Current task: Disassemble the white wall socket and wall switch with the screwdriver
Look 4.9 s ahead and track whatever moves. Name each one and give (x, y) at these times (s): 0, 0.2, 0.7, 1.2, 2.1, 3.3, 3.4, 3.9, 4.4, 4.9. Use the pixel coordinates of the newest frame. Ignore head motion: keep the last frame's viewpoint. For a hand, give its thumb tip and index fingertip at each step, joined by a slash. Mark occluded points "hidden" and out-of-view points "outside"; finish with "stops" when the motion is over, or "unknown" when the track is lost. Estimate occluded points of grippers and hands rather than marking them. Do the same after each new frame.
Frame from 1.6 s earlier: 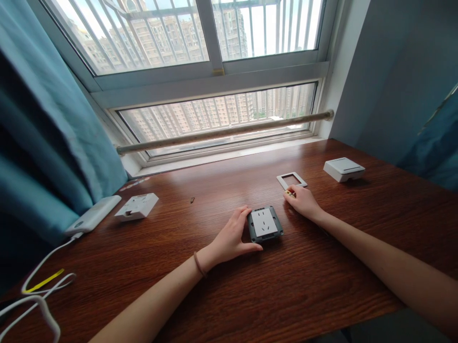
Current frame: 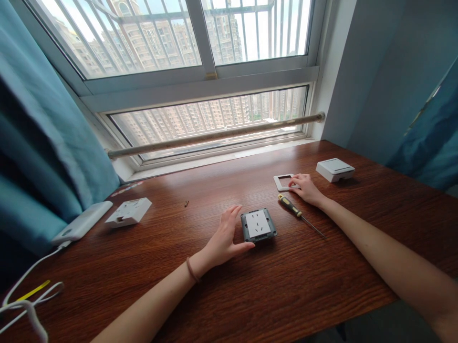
white wall socket module: (258, 225) (258, 225) (258, 225) (258, 225) (256, 226) (257, 225) (256, 224) (253, 223) (251, 219) (212, 196)
white socket cover frame: (286, 182) (283, 177) (251, 211) (250, 216) (255, 223) (256, 224) (256, 224) (253, 223) (251, 219) (212, 196)
left hand: (251, 245)/(244, 207) (249, 238)/(239, 205) (245, 234)/(235, 202) (245, 238)/(238, 204) (249, 245)/(242, 207) (240, 222)/(236, 214) (241, 222)/(238, 219) (246, 230)/(241, 217) (244, 227)/(242, 216) (203, 203)/(201, 199)
right hand: (290, 187)/(289, 187) (287, 185)/(285, 185) (259, 225)/(259, 224) (260, 229)/(256, 215) (277, 231)/(260, 196) (264, 216)/(263, 216) (264, 220)/(263, 220) (263, 224)/(263, 216) (261, 223)/(258, 219) (257, 220)/(258, 218)

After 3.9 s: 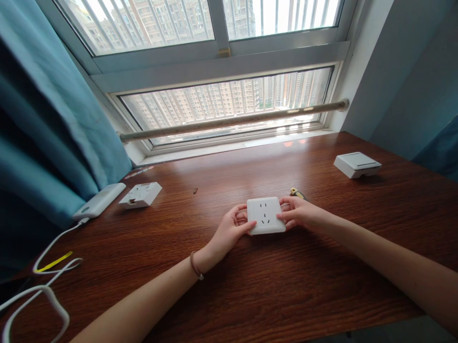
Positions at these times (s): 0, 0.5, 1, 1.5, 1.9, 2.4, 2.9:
white wall socket module: (266, 215) (264, 211) (222, 184) (173, 188) stops
white socket cover frame: (266, 215) (263, 211) (221, 184) (173, 188) stops
left hand: (257, 222)/(252, 208) (255, 219)/(253, 207) (212, 191)/(211, 187) (164, 195)/(158, 192) (164, 194)/(160, 192) (165, 193)/(163, 192) (172, 189)/(158, 196)
right hand: (275, 217)/(275, 209) (273, 216)/(270, 212) (270, 212)/(270, 211) (270, 211)/(271, 210) (270, 212)/(270, 211) (269, 213)/(269, 212) (280, 195)/(282, 196)

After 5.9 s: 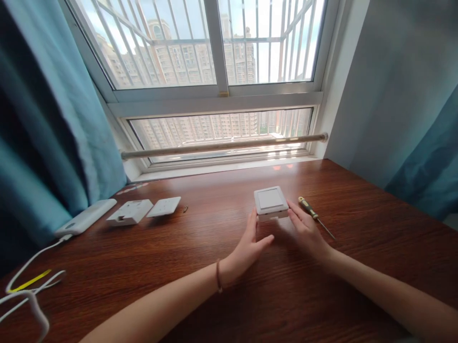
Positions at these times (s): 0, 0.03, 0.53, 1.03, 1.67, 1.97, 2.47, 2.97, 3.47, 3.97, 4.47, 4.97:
yellow and black screwdriver: (313, 213) (313, 213) (313, 213) (313, 213) (313, 213) (300, 201) (304, 203) (290, 207) (290, 208) (287, 215) (286, 214) (314, 200)
white wall switch box: (271, 204) (266, 207) (246, 228) stops
white switch cover frame: (271, 200) (266, 203) (246, 224) stops
white switch rocker: (276, 198) (271, 201) (253, 221) stops
white switch rocker: (265, 199) (260, 202) (241, 223) (240, 226) stops
right hand: (287, 209)/(280, 198) (281, 214)/(274, 201) (260, 248)/(256, 221) (261, 249)/(255, 222) (269, 242)/(264, 219) (297, 202)/(301, 196) (301, 206)/(305, 205) (292, 198)/(298, 201) (292, 200)/(298, 201) (290, 206)/(295, 209) (289, 205)/(293, 209) (303, 198)/(305, 195)

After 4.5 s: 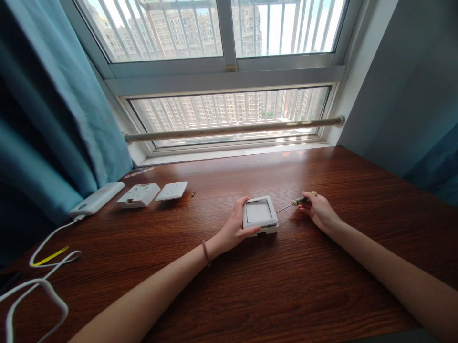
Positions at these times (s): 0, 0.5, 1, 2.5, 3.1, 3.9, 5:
yellow and black screwdriver: (298, 201) (328, 187) (319, 190) (301, 191) (308, 188) (318, 185) (303, 203)
white switch cover frame: (260, 212) (258, 213) (261, 217) (284, 194) (290, 191) stops
left hand: (259, 228)/(250, 198) (260, 232)/(248, 198) (263, 239)/(253, 202) (262, 231)/(252, 200) (262, 234)/(252, 201) (261, 231)/(255, 205) (263, 232)/(262, 208)
right hand: (301, 192)/(306, 197) (316, 186)/(317, 183) (313, 192)/(315, 187) (294, 201)/(289, 198) (305, 194)/(302, 191) (313, 186)/(314, 183) (312, 206)/(305, 198)

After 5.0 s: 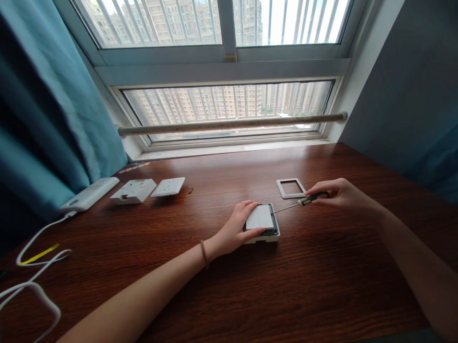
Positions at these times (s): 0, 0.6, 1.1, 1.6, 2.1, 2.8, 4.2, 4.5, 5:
yellow and black screwdriver: (306, 201) (305, 202) (302, 203) (299, 210) (298, 209) (288, 218) (296, 211) (297, 210) (293, 214)
right hand: (314, 204)/(307, 196) (313, 203)/(306, 199) (309, 203)/(302, 203) (300, 211)/(297, 214) (300, 211)/(296, 211) (289, 217)/(292, 227) (296, 216)/(296, 213) (299, 215)/(297, 209) (292, 215)/(295, 221)

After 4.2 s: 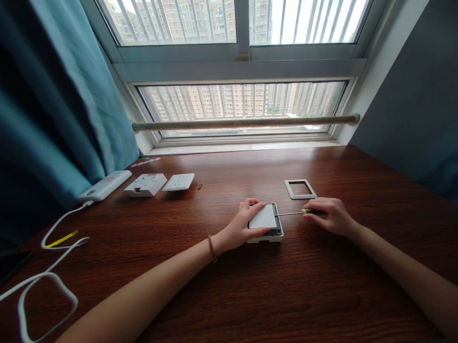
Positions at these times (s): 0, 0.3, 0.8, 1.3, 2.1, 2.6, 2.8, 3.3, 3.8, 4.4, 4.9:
yellow and black screwdriver: (306, 212) (307, 211) (302, 214) (302, 207) (309, 200) (316, 189) (315, 190) (304, 210) (303, 211) (306, 206) (287, 268)
white wall switch box: (266, 222) (266, 223) (266, 222) (268, 222) (274, 224) (273, 224) (273, 224) (273, 225) (274, 224) stops
white switch rocker: (269, 216) (269, 217) (269, 215) (268, 211) (295, 194) (307, 189) stops
white switch rocker: (257, 218) (257, 219) (257, 218) (257, 218) (264, 219) (264, 218) (264, 219) (265, 219) (264, 219) (256, 210) (270, 230)
left hand: (270, 231)/(269, 205) (270, 232)/(270, 206) (269, 230)/(269, 205) (269, 227)/(266, 203) (276, 237)/(271, 201) (271, 233)/(269, 206) (271, 233)/(268, 207) (272, 234)/(270, 208) (272, 235)/(273, 205) (266, 225)/(260, 201) (280, 266)/(274, 216)
right hand: (305, 216)/(305, 213) (309, 216)/(307, 210) (302, 216)/(304, 222) (300, 211)/(302, 217) (300, 205)/(298, 200) (312, 195)/(310, 192) (312, 195)/(311, 191) (305, 217)/(301, 204) (304, 216)/(301, 207) (297, 216)/(302, 214) (283, 259)/(273, 242)

